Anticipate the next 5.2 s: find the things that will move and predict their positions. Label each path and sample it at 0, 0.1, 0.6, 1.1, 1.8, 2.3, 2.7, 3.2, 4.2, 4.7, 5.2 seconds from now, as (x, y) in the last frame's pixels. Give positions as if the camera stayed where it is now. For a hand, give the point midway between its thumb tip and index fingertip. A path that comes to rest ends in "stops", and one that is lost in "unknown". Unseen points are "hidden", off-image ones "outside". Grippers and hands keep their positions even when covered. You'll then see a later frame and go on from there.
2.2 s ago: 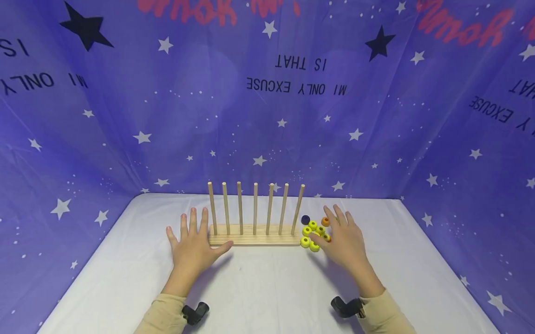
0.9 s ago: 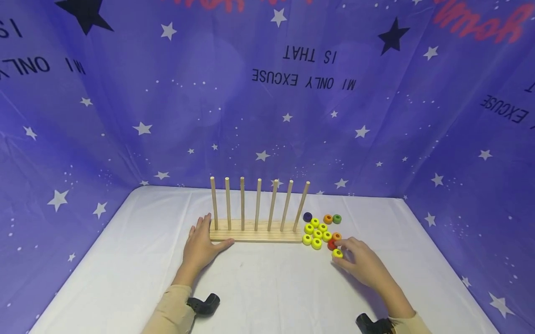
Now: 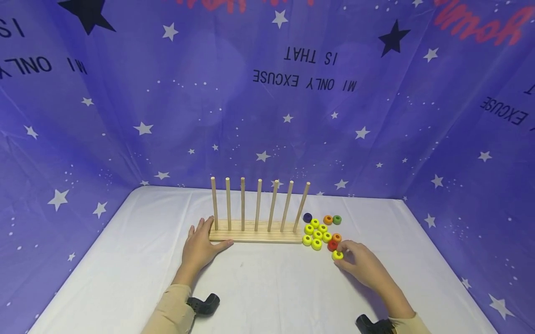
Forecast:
yellow bead: (338, 255) (338, 255) (342, 256) (348, 239) (324, 177) (289, 164) (249, 167) (217, 172) (213, 179) stops
right hand: (336, 260) (336, 260) (340, 258) (346, 241) (322, 178) (286, 164) (245, 167) (213, 174) (208, 181) stops

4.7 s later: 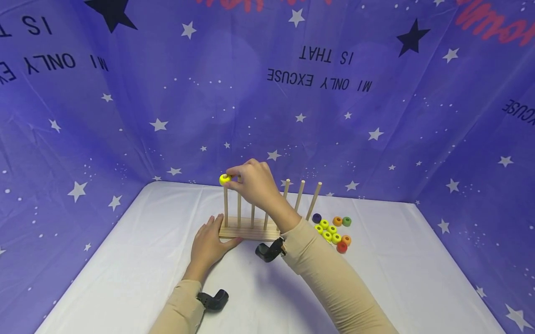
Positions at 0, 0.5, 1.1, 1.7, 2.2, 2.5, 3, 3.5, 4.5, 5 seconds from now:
yellow bead: (225, 179) (224, 180) (225, 182) (226, 224) stops
right hand: (222, 181) (222, 181) (223, 183) (224, 181) (236, 173) (258, 171) (298, 183) (339, 189) (339, 230) (335, 237)

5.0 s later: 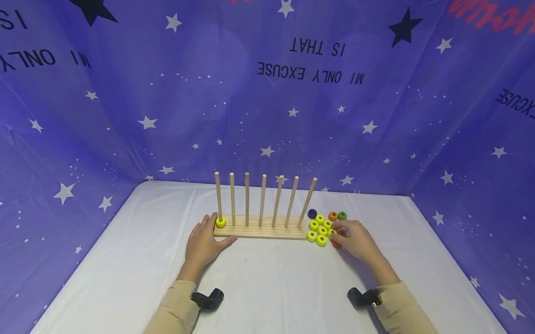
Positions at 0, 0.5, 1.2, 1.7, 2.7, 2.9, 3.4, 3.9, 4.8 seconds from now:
yellow bead: (332, 233) (332, 233) (331, 232) (339, 201) (293, 159) (277, 160) (239, 166) (216, 170) (217, 173)
right hand: (330, 233) (330, 235) (328, 233) (336, 202) (288, 160) (273, 160) (233, 167) (210, 172) (211, 176)

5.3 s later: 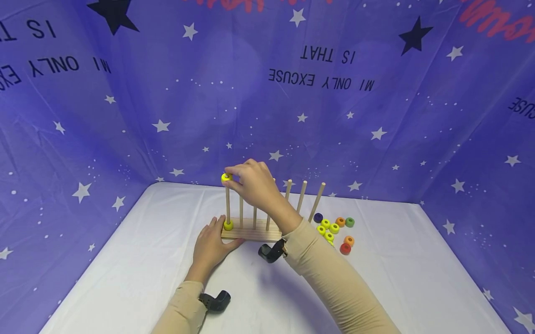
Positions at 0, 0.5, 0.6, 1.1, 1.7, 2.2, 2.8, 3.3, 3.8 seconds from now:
yellow bead: (227, 177) (227, 179) (227, 179) (226, 184) (228, 221) stops
right hand: (221, 178) (222, 180) (222, 180) (223, 180) (234, 173) (272, 174) (326, 204) (341, 220) (338, 227)

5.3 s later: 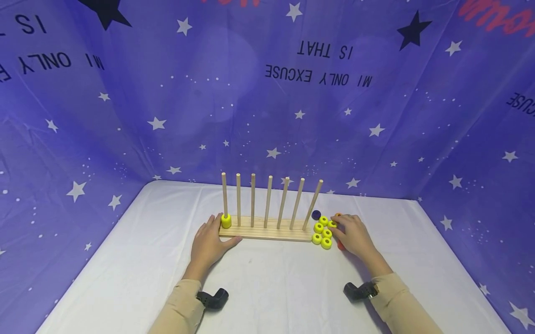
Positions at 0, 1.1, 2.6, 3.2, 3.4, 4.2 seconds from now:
yellow bead: (333, 224) (344, 193) (268, 165) (231, 168) (225, 169) (223, 174)
right hand: (330, 225) (342, 194) (263, 165) (225, 170) (220, 170) (217, 176)

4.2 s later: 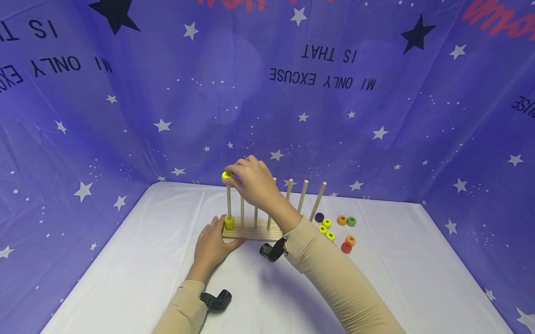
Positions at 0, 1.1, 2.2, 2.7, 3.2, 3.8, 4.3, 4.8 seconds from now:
yellow bead: (227, 175) (227, 179) (229, 215) stops
right hand: (222, 177) (224, 179) (232, 176) (266, 167) (315, 175) (331, 204) (332, 226) (330, 238)

